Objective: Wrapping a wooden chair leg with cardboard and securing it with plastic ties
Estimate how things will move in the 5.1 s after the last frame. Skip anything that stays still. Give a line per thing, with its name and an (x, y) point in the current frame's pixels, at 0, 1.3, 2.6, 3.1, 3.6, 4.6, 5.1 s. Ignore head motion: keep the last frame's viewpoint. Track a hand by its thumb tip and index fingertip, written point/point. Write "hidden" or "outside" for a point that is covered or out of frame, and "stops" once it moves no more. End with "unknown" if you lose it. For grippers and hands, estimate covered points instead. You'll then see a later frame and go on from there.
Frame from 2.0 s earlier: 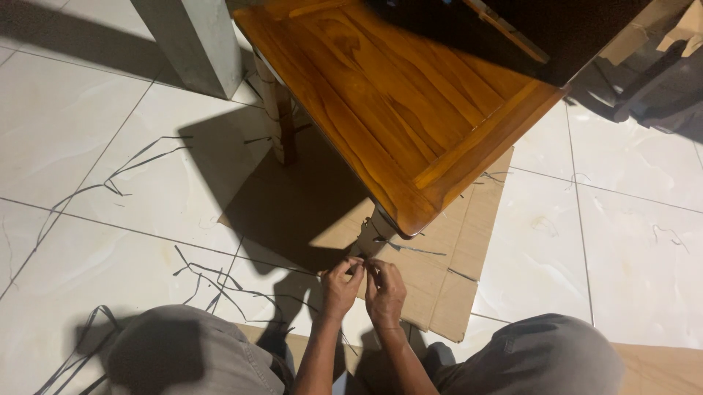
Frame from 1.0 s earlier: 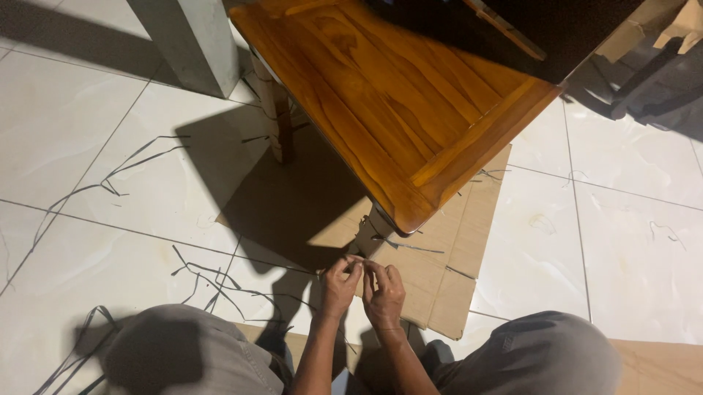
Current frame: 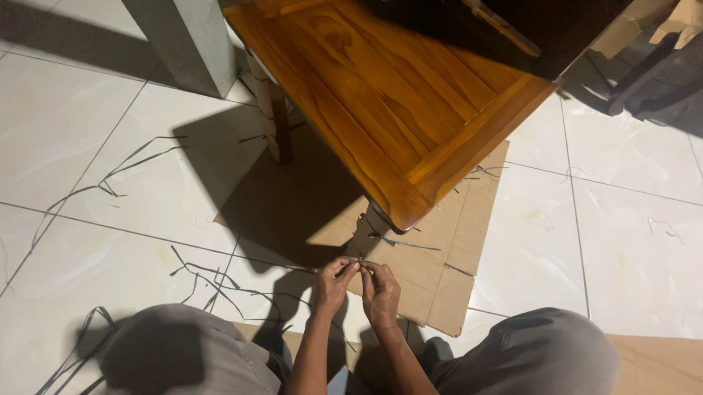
short thin plastic tie: (360, 260) (370, 256) stops
left hand: (356, 268)/(358, 264) (359, 258)/(361, 260) (368, 264)/(362, 256) (359, 258)/(361, 257) stops
right hand: (363, 270)/(361, 265) (385, 264)/(381, 266) (391, 262)/(387, 263) (389, 262)/(384, 264) (386, 262)/(383, 263) (377, 271)/(374, 269) (376, 271)/(373, 271)

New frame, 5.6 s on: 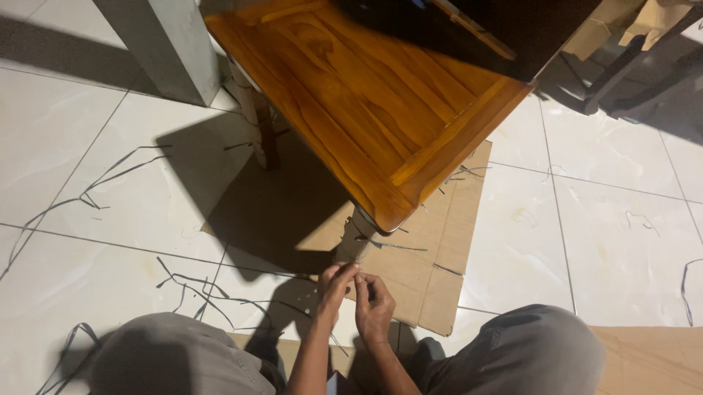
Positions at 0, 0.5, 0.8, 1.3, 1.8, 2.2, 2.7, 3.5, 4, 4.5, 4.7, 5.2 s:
long dark plastic tie: (268, 302) (268, 302) (268, 302) (268, 302) (268, 302) (268, 302) (268, 302) (268, 302) (269, 302) (286, 291) (287, 298) (279, 294)
left hand: (354, 265)/(358, 271) (355, 267)/(353, 268) (354, 267)/(355, 270) (353, 265)/(355, 268) (348, 272)/(349, 273) (337, 291)/(338, 289) (319, 299)/(316, 293) (268, 320)/(259, 318) (235, 305)/(231, 294) (278, 298)/(278, 298) (280, 294)/(280, 296) (243, 298)/(245, 298)
right hand: (357, 280)/(355, 279) (355, 283)/(353, 284) (354, 285)/(353, 287) (343, 300)/(344, 300) (346, 308)/(345, 313) (342, 311)/(342, 318) (325, 318)/(326, 324) (288, 338)/(290, 340) (295, 323)/(289, 325) (298, 292)/(292, 292) (287, 305)/(284, 309) (306, 296)/(304, 307)

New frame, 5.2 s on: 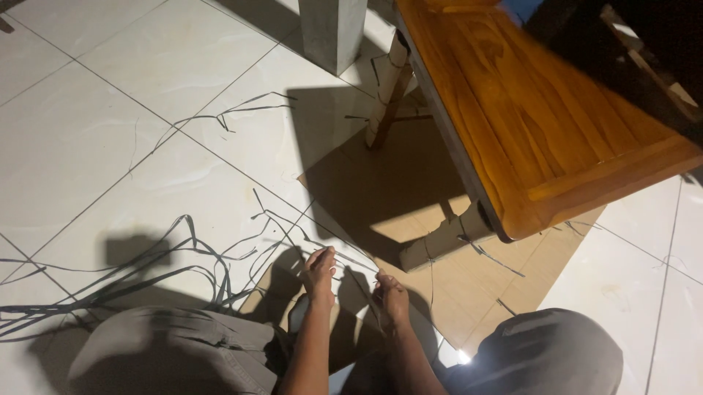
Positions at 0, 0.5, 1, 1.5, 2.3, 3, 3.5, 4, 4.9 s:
long dark plastic tie: (356, 261) (345, 265) (343, 266) (364, 283) (395, 294) (436, 272) (433, 261) (414, 273) (417, 272)
left hand: (332, 250)/(331, 251) (300, 248)/(300, 249) (291, 256)/(283, 253) (368, 268)/(369, 272) (393, 297)/(392, 296) (402, 261)/(397, 260) (434, 242)/(439, 241) (389, 258)/(380, 257) (416, 270)/(415, 271)
right hand: (383, 273)/(378, 282) (393, 287)/(388, 290) (372, 307)/(370, 306) (370, 286)/(367, 283) (408, 286)/(403, 283) (474, 275)/(476, 277) (452, 258)/(447, 258) (452, 267)/(451, 275) (422, 278)/(424, 279)

